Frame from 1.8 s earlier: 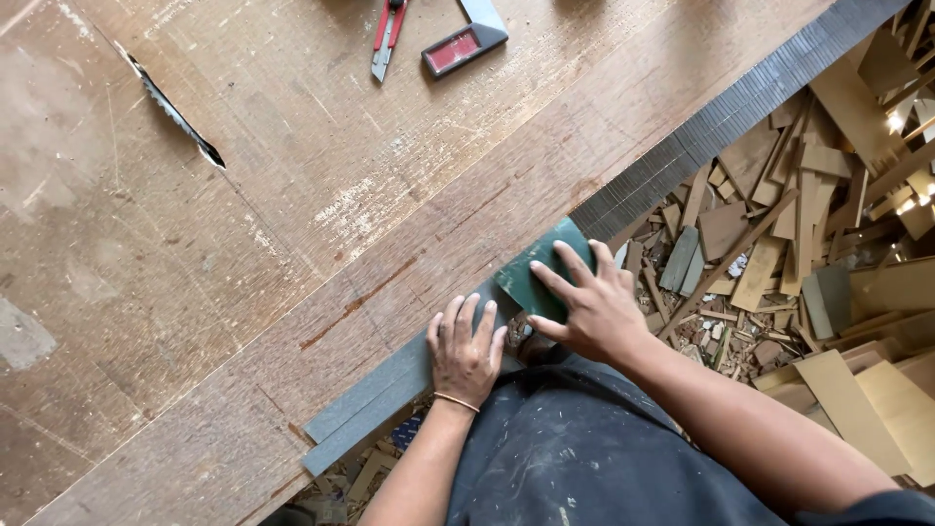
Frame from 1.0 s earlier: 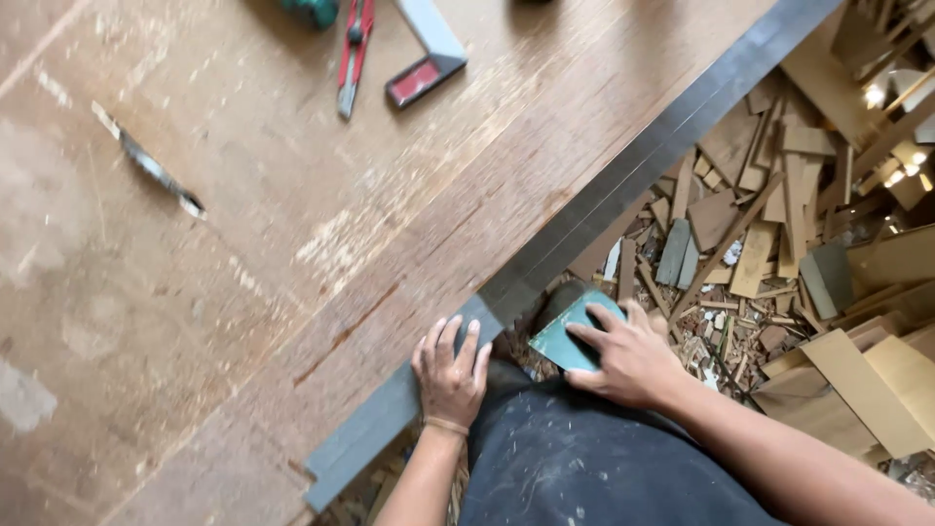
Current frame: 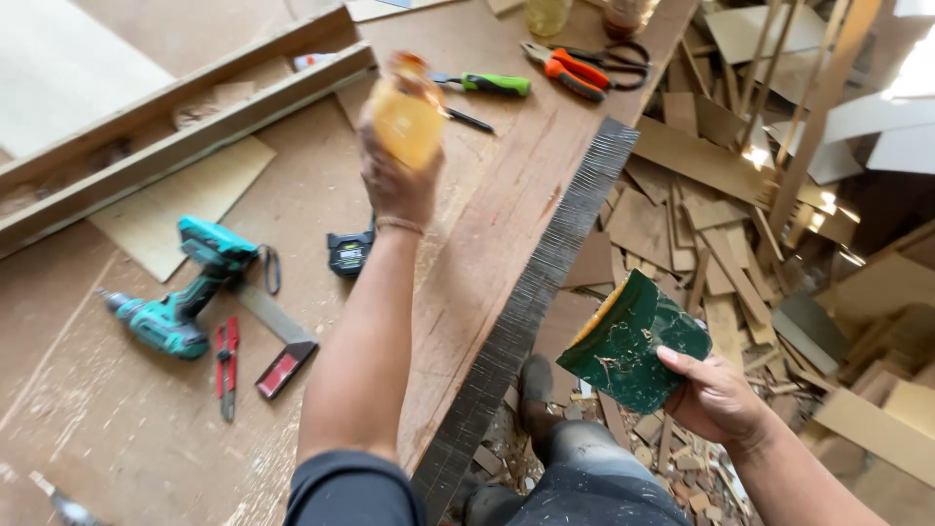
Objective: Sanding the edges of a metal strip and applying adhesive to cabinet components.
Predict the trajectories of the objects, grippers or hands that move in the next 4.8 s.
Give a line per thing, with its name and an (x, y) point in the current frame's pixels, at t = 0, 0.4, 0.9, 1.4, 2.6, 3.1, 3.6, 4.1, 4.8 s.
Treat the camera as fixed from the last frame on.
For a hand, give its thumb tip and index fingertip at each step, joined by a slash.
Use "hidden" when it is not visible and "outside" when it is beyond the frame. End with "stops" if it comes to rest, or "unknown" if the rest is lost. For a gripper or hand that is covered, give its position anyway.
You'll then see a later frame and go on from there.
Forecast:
green plastic glue spreader: (634, 345) (513, 473) outside outside outside outside outside outside outside
plastic bottle of amber glue: (408, 117) (95, 508) hidden hidden hidden hidden hidden hidden hidden
left hand: (437, 147)/(374, 109) (354, 522)/outside unknown
right hand: (665, 350)/(638, 335) (543, 478)/(517, 459) outside outside outside outside outside outside outside

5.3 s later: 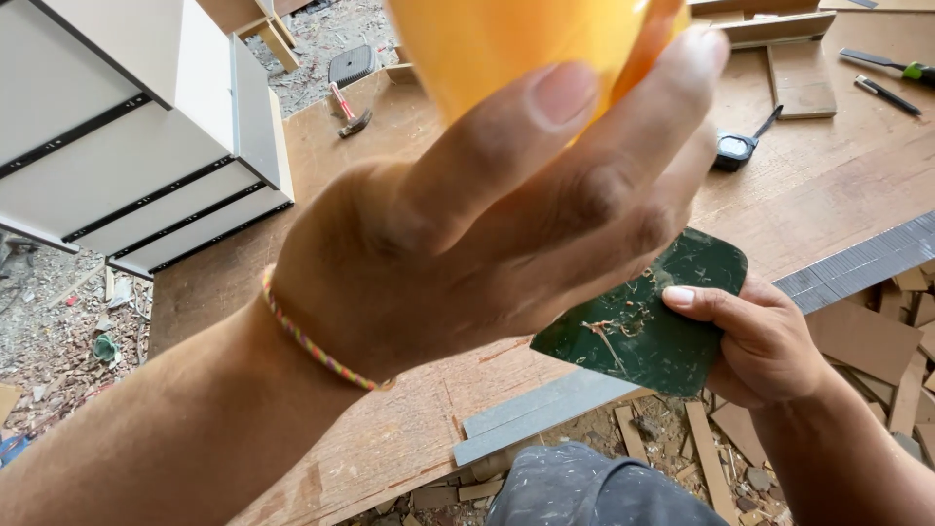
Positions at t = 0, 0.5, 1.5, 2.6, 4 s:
green plastic glue spreader: (650, 319) (664, 287) (621, 314) (616, 364) (640, 365)
plastic bottle of amber glue: hidden (413, 117) (459, 124) (395, 229) (404, 297)
right hand: (683, 291)/(650, 284) (690, 272)/(661, 271) (651, 329)/(618, 290) (694, 348)/(619, 339) (623, 399)/(627, 360)

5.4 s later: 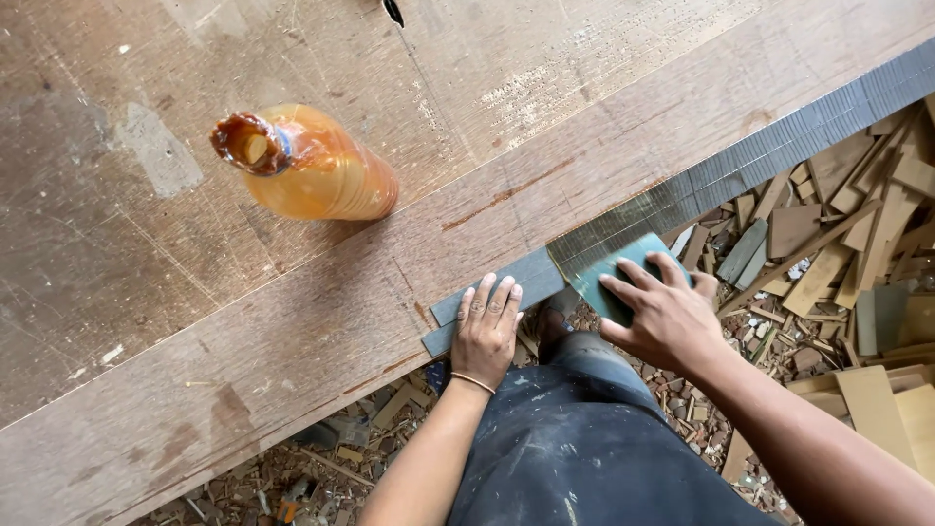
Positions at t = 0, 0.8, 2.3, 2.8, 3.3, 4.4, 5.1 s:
green plastic glue spreader: (625, 279) (551, 276) (479, 326) (473, 319) (477, 338) (487, 366) (457, 357)
left hand: (518, 316)/(516, 288) (465, 342)/(464, 316) (440, 365)/(433, 339) (432, 361)/(428, 335) (433, 358)/(426, 338) (404, 386)/(407, 370) (412, 387)/(416, 370)
right hand: (599, 321)/(602, 271) (526, 323)/(535, 272) (458, 380)/(466, 325) (451, 366)/(462, 315) (460, 388)/(467, 337) (464, 418)/(472, 367) (433, 404)/(441, 355)

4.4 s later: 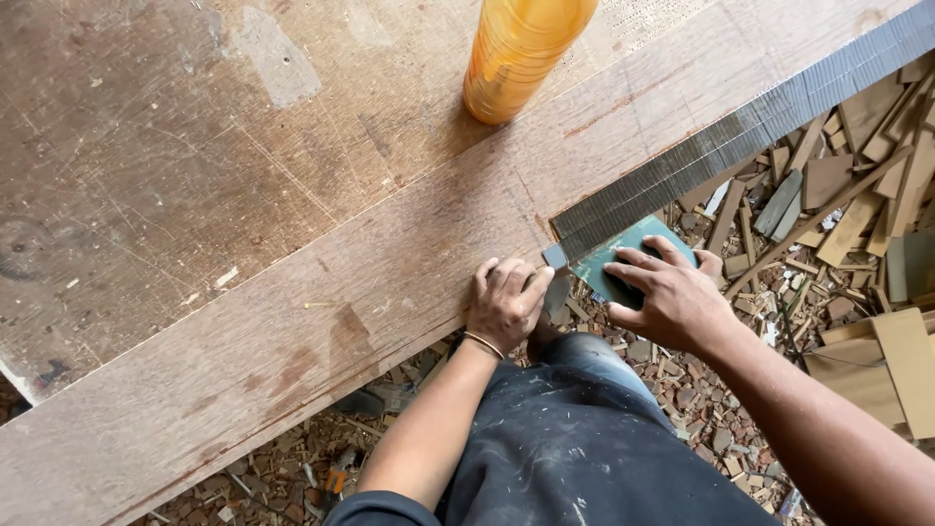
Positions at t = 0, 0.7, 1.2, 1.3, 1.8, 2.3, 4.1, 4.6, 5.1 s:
green plastic glue spreader: (631, 263) (600, 255) (613, 295) (623, 319) (794, 487) (560, 507) outside outside hidden
plastic bottle of amber glue: (523, 47) (523, 47) (523, 47) (523, 47) (452, 123) outside hidden hidden outside
left hand: (541, 290)/(548, 271) (543, 295)/(548, 277) (516, 250)/(514, 230) (524, 189)/(480, 147) (508, 188)/(432, 90) outside unknown
right hand: (612, 315)/(608, 269) (578, 303)/(578, 258) (595, 332)/(598, 294) (616, 354)/(615, 316) outside/(796, 440) (590, 518)/(560, 489) outside outside unknown

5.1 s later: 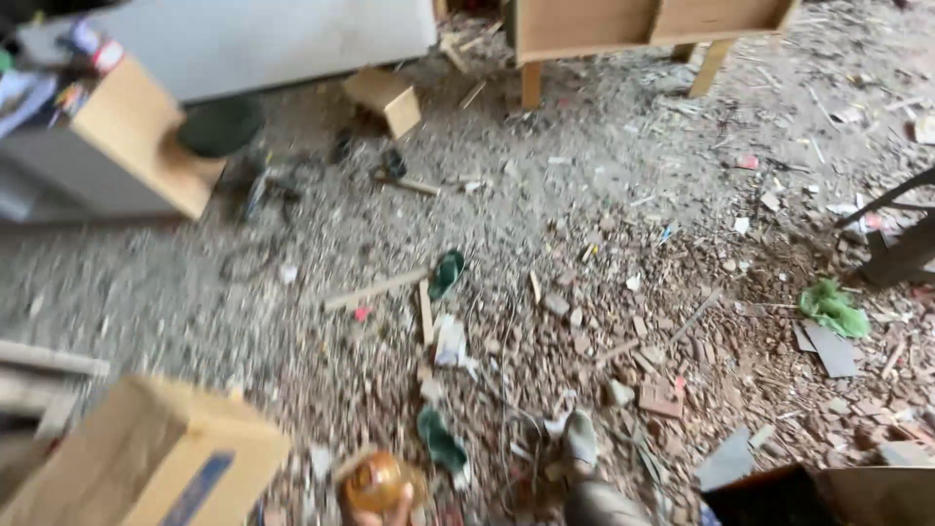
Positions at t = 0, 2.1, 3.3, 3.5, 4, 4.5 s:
plastic bottle of amber glue: (380, 487) (333, 55) outside outside outside outside
left hand: (403, 477)/(360, 449) (345, 44)/(326, 26) outside outside outside outside

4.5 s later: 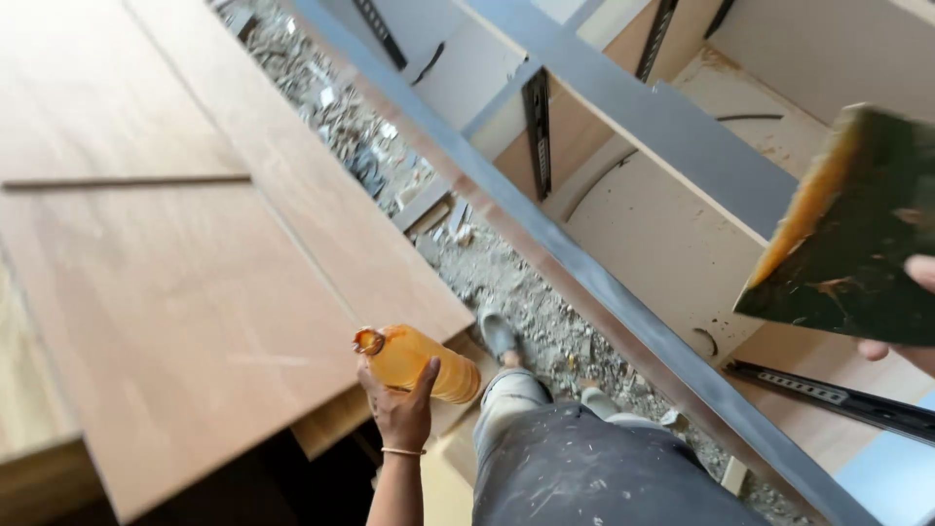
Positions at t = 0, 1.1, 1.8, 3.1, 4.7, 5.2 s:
green plastic glue spreader: hidden (391, 19) outside outside hidden (265, 89)
plastic bottle of amber glue: (416, 364) (124, 72) (158, 26) (222, 93) (231, 22) outside
left hand: (432, 362)/(369, 343) (145, 71)/(91, 65) (166, 21)/(139, 17) (230, 95)/(209, 80) (238, 25)/(219, 3) outside

